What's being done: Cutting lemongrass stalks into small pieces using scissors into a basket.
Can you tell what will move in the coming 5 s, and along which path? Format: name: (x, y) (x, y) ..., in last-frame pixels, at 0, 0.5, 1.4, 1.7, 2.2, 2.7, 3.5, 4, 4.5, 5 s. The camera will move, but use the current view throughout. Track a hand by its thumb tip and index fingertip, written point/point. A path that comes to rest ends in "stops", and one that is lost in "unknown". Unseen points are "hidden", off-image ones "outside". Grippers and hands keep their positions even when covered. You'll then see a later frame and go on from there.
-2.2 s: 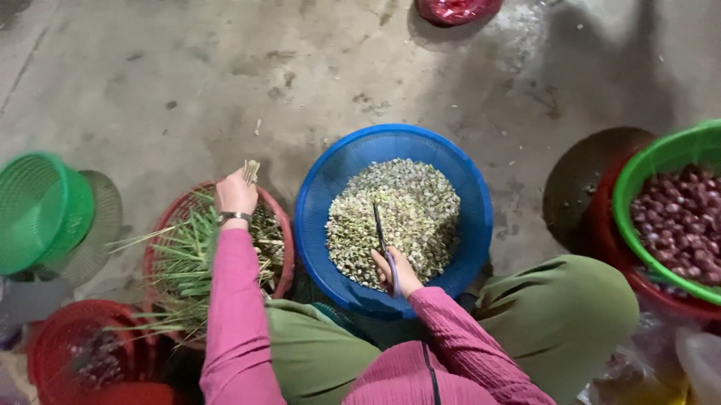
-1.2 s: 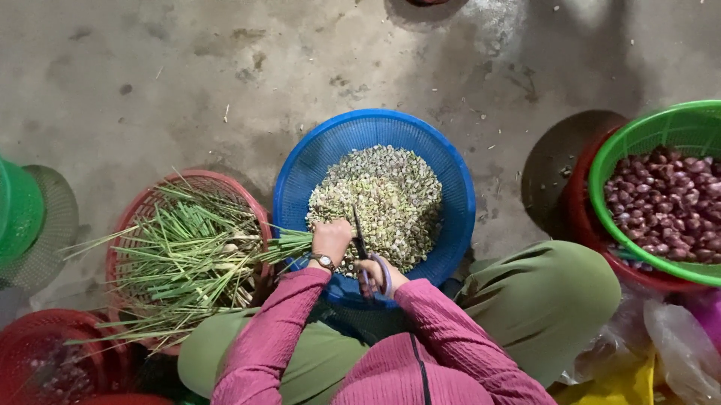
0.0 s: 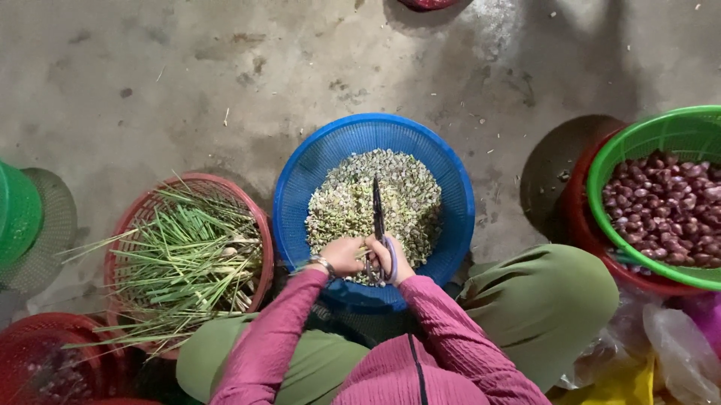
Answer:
scissors with purple handles: (380, 231) (498, 125) (372, 245) (369, 242) (371, 255) (375, 252) (367, 249) (368, 256) stops
short bunch of lemongrass stalks: (336, 261) (310, 237) (311, 236) (314, 237) (313, 239) (317, 241) (314, 245) (303, 238) (315, 244) (302, 239)
left hand: (362, 266)/(362, 248) (343, 231)/(341, 230) (331, 223)/(334, 225) (334, 224)/(337, 227) (332, 227)/(335, 232) (334, 230)/(337, 235) (339, 231)/(342, 231) (329, 222)/(332, 227) (342, 230)/(344, 229) (328, 223)/(330, 219)
right hand: (368, 241)/(369, 245) (473, 128)/(474, 127) (371, 243)/(368, 253) (370, 241)/(368, 255) (364, 268)/(370, 280) (366, 258)/(371, 272) (359, 254)/(364, 270) (359, 258)/(369, 289) (356, 257)/(365, 270) (359, 254)/(362, 277)

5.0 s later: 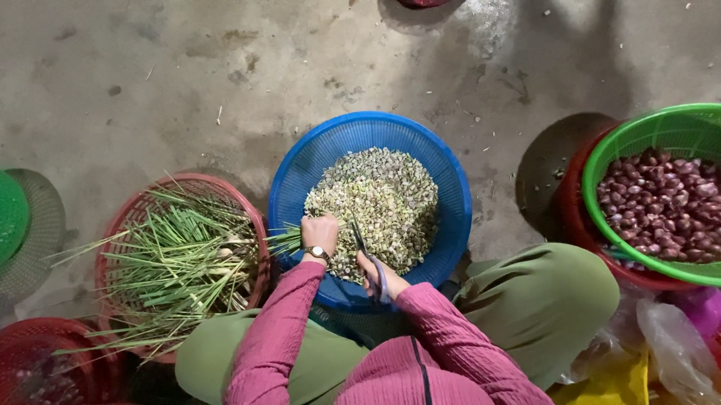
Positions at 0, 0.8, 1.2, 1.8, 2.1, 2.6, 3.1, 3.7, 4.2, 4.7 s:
scissors with purple handles: (364, 252) (355, 252) (418, 209) (410, 219) (410, 213) (412, 216) (418, 218) (295, 316) (273, 357) (238, 324)
long leafy bunch of lemongrass stalks: hidden hidden hidden hidden (241, 250) (145, 237) (139, 326) (217, 361) outside (252, 388)
left hand: (324, 222)/(326, 218) (326, 218)/(330, 224) (167, 278)/(139, 243) (177, 325)/(180, 312) (266, 237)/(265, 240) (164, 215)/(162, 204) (152, 307)/(130, 294) (232, 346)/(229, 325) (241, 388)/(238, 370) (260, 380)/(243, 358)
right hand: (356, 251)/(359, 274) (351, 262)/(359, 276) (405, 220)/(419, 218) (400, 241)/(424, 228) (402, 225)/(415, 219) (408, 244)/(432, 223) (413, 226)/(409, 226) (306, 333)/(285, 314) (281, 375)/(287, 363) (249, 363)/(241, 342)

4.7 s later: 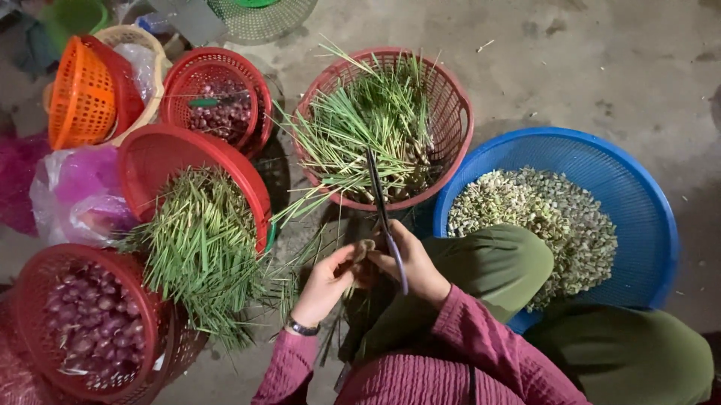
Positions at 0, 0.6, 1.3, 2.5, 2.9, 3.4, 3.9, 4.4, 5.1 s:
scissors with purple handles: (385, 225) (454, 228) outside (459, 202) (397, 230) (386, 248) (469, 201) (452, 201) (452, 200)
long leafy bunch of lemongrass stalks: (341, 270) (338, 214) (366, 176) (349, 191) (310, 231) (317, 257) (346, 183) (298, 155) (327, 164)
left hand: (352, 272)/(352, 245) (378, 210)/(386, 203) (398, 165)/(402, 163) (371, 181)/(367, 174) (325, 231)/(325, 233) (335, 254)/(334, 257) (386, 174)/(390, 178) (325, 152)/(332, 153) (360, 175)/(364, 173)
right hand: (368, 258)/(374, 238) (434, 220)/(447, 207) outside (442, 207)/(451, 193) (388, 242)/(392, 232) (385, 254)/(395, 241) (454, 201)/(448, 216) (434, 206)/(433, 214) (430, 209)/(432, 218)

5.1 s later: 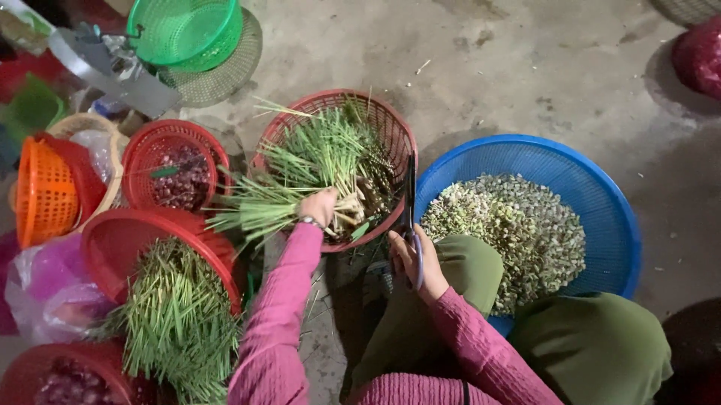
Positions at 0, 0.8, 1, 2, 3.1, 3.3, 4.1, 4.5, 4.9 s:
scissors with purple handles: (410, 220) (417, 228) (415, 230) (349, 282) (372, 256) (353, 281) (356, 254) (358, 257) (371, 249)
long leafy bunch of lemongrass stalks: (293, 208) (292, 206) (245, 170) (294, 305) (280, 305) (297, 309) (327, 346) (326, 348) (333, 329)
left hand: (328, 211)/(331, 207) (337, 206)/(338, 207) (271, 145)/(275, 142) (315, 288)/(305, 281) (308, 267)/(302, 273) (321, 280)/(316, 283) (342, 306)/(344, 300) (346, 304)/(344, 297) (351, 299)/(342, 285)
right hand: (391, 235)/(396, 242) (396, 241)/(399, 247) (397, 244)/(399, 247) (352, 299)/(363, 279) (364, 270)/(366, 251) (348, 300)/(356, 281) (350, 289)/(351, 275) (346, 295)/(347, 275) (348, 284)/(355, 263)

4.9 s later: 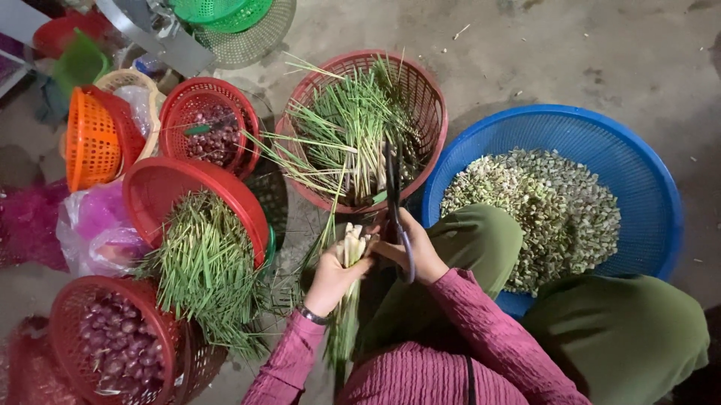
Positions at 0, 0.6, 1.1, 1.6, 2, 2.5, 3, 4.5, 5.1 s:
scissors with purple handles: (394, 210) (403, 205) (402, 210) (397, 211) (395, 211) (391, 213) (390, 218) (389, 231) (555, 250)
long leafy bunch of lemongrass stalks: (348, 287) (339, 285) (341, 276) (342, 286) (344, 289) (344, 291) (342, 289) (292, 240) (461, 171)
left hand: (369, 261)/(362, 247) (368, 256)/(360, 246) (366, 259)/(364, 255) (375, 256)/(366, 251) (374, 256)/(361, 257) (373, 258)/(360, 261) (374, 257)/(361, 263) (317, 229)/(310, 201) (534, 189)/(549, 179)
right hand: (368, 241)/(377, 222) (371, 236)/(382, 220) (379, 238)/(388, 222) (372, 246)/(380, 227) (372, 246)/(378, 229) (370, 249)/(375, 234) (373, 250)/(374, 236) (379, 248)/(389, 221) (535, 251)/(545, 247)

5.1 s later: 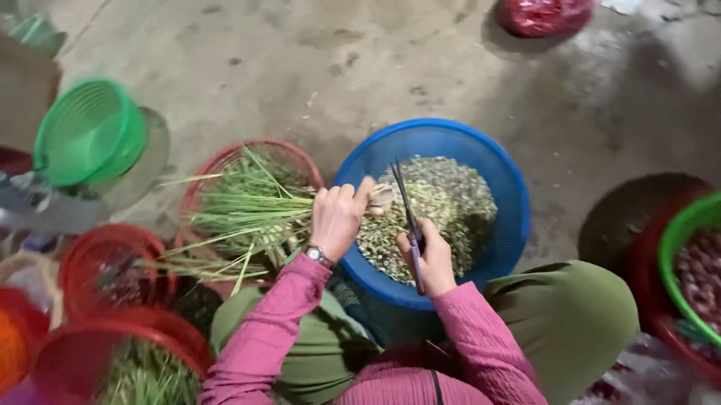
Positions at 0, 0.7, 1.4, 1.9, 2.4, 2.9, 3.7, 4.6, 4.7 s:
scissors with purple handles: (411, 227) (402, 245) (400, 263) (401, 258) (395, 256) (398, 257) (398, 255) (396, 259) (404, 254)
long leafy bunch of lemongrass stalks: (304, 207) (313, 221) (320, 228) (324, 228) (313, 226) (320, 228) (309, 228) (322, 240) (332, 244)
left hand: (366, 192)/(370, 180) (370, 209)/(372, 211) (374, 221)/(375, 223) (375, 228)/(376, 229) (363, 210)/(364, 210) (378, 220)/(376, 221) (359, 209)/(360, 208) (376, 224)/(376, 228) (386, 231)/(385, 235)
right hand: (396, 237)/(406, 229) (399, 253)/(398, 259) (393, 275)/(398, 283) (394, 268)/(399, 277) (392, 258)/(392, 273) (391, 269)/(397, 280) (390, 260)/(395, 278) (387, 272)/(393, 280) (389, 269)/(393, 280)

